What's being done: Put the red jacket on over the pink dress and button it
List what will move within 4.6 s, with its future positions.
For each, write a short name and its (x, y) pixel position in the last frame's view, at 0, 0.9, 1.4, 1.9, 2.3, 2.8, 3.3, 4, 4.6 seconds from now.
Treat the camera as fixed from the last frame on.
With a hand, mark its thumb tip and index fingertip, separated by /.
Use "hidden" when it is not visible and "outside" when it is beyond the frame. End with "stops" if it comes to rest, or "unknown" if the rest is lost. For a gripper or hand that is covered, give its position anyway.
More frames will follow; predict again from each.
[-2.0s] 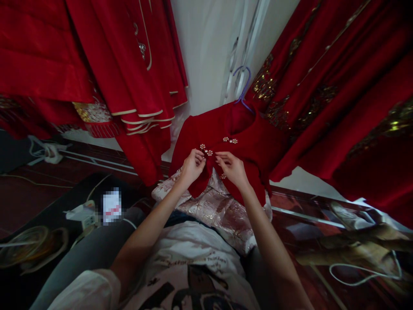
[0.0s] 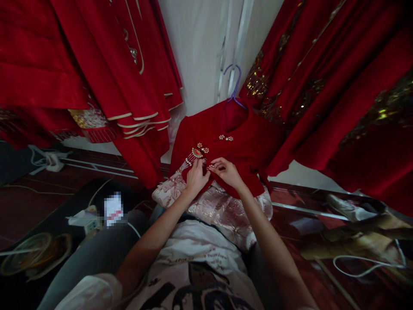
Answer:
left hand: (208, 169)/(206, 164) (208, 161)/(206, 161) (207, 165)/(207, 162) (206, 165)/(207, 163) (198, 159)/(197, 155) (207, 167)/(206, 164) (209, 167)/(205, 166) (202, 151)/(204, 146) (215, 145)/(217, 143)
right hand: (212, 168)/(212, 164) (214, 164)/(216, 161) (213, 164)/(213, 161) (213, 163)/(213, 161) (217, 161)/(216, 157) (219, 163)/(218, 160) (211, 167)/(212, 165) (218, 167)/(217, 166) (221, 173)/(219, 171)

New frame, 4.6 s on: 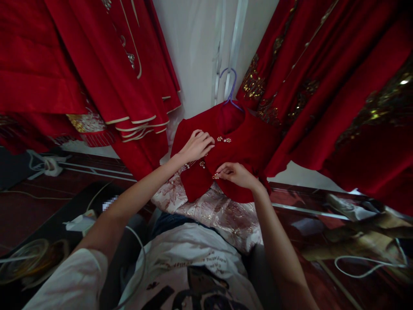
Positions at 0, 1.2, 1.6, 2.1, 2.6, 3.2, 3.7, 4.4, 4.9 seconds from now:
red jacket with flower clasps: (223, 148) (223, 157) (223, 124) (225, 122) (169, 172) stops
pink brocade sleeveless dress: (215, 209) (215, 209) (215, 209) (215, 209) (221, 186) (219, 186) (217, 189) (221, 190) (221, 190)
left hand: (213, 147)/(214, 145) (225, 138)/(220, 117) (204, 133)/(202, 114) (182, 119)/(183, 122) (185, 122)/(188, 129) (183, 121)/(186, 122) (169, 147)/(173, 148) (212, 159)/(211, 160) (216, 154)/(214, 155)
right hand: (219, 175)/(217, 173) (231, 134)/(233, 126) (226, 136)/(246, 133) (262, 129)/(269, 130) (276, 127)/(276, 132) (284, 129)/(283, 131) (269, 153)/(271, 156) (270, 150)/(271, 151) (279, 150)/(280, 151)

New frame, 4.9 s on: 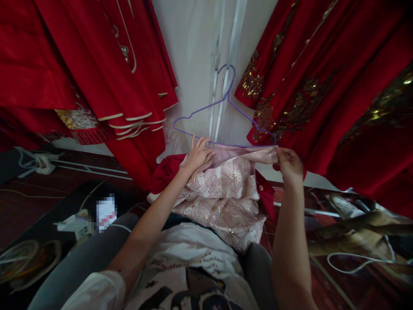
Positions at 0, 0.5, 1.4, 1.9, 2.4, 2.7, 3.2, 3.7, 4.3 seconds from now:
red jacket with flower clasps: (165, 171) (165, 171) (165, 171) (165, 171) (165, 171) (165, 171) (166, 172) (166, 173) (165, 147)
left hand: (213, 153)/(211, 154) (211, 154)/(208, 155) (212, 155)/(211, 158) (162, 135)/(161, 137) (193, 109)/(191, 113) (175, 122)/(179, 129) unknown
right hand: (277, 149)/(278, 150) (282, 153)/(284, 154) (257, 123)/(257, 125) (266, 118)/(269, 126) (266, 120)/(268, 127) (266, 118)/(267, 127) (266, 118)/(266, 128) (266, 119)/(265, 127) (263, 117)/(265, 122)

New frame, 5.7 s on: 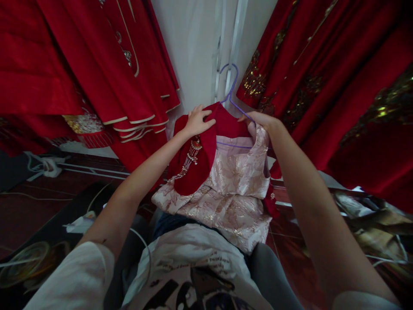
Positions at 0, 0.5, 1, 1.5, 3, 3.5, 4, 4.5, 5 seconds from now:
red jacket with flower clasps: (205, 142) (216, 129) (221, 128) (223, 130) (225, 128) (225, 129) (224, 153) stops
left hand: (214, 120)/(211, 120) (214, 121)/(210, 121) (216, 124)/(213, 122) (217, 125)/(213, 122) (208, 141)/(207, 137) (207, 153)/(208, 146) (219, 147)/(217, 139) (217, 150)/(218, 144) (217, 149)/(220, 144)
right hand: (237, 116)/(243, 124) (271, 117)/(267, 111) (288, 115)/(285, 114) (257, 127)/(258, 129) (272, 135)/(275, 127) (236, 141)/(239, 135) (224, 147)/(230, 138) (229, 146)/(228, 138) (228, 144)/(226, 137)

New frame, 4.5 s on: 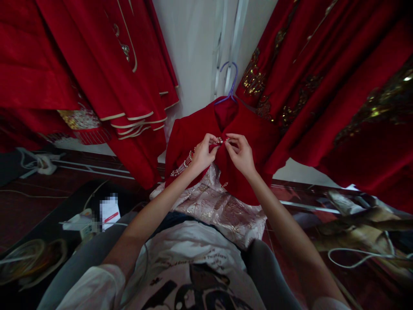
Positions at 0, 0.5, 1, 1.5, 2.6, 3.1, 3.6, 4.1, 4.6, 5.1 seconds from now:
red jacket with flower clasps: (223, 151) (222, 150) (223, 153) (224, 153) (221, 148) (220, 147) (220, 147) (220, 142) stops
left hand: (216, 147)/(217, 142) (216, 147)/(218, 142) (224, 147)/(221, 144) (223, 146)/(223, 147) (212, 151)/(219, 157) (219, 167)/(216, 168) (196, 155)/(196, 151) (196, 151)/(196, 151) (198, 153)/(196, 150) (197, 154)/(197, 152)
right hand: (228, 144)/(227, 136) (227, 142)/(225, 135) (227, 143)/(225, 135) (225, 145)/(224, 137) (226, 167)/(224, 160) (221, 168)/(224, 161) (217, 166)/(221, 160) (207, 155)/(206, 154) (202, 151)/(199, 150) (202, 151)/(200, 151)

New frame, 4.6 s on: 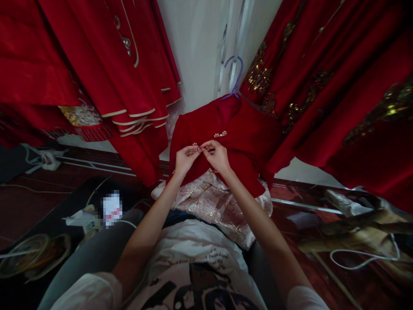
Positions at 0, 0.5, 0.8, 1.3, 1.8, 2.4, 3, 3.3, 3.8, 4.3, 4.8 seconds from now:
left hand: (201, 151)/(198, 148) (199, 153)/(199, 150) (197, 153)/(197, 149) (193, 182)/(189, 176) (207, 196)/(207, 193) (198, 183)/(196, 178) (198, 177)/(199, 175) (199, 176)/(199, 174) (199, 176)/(199, 172) (192, 172)/(192, 168) (201, 176)/(201, 173)
right hand: (204, 149)/(202, 148) (205, 149)/(202, 149) (207, 150)/(204, 148) (217, 178)/(220, 168) (224, 174)/(226, 170) (206, 179)/(208, 170) (205, 175)/(204, 173) (205, 174)/(204, 172) (204, 171)/(202, 170) (212, 165)/(211, 164) (211, 176)/(208, 175)

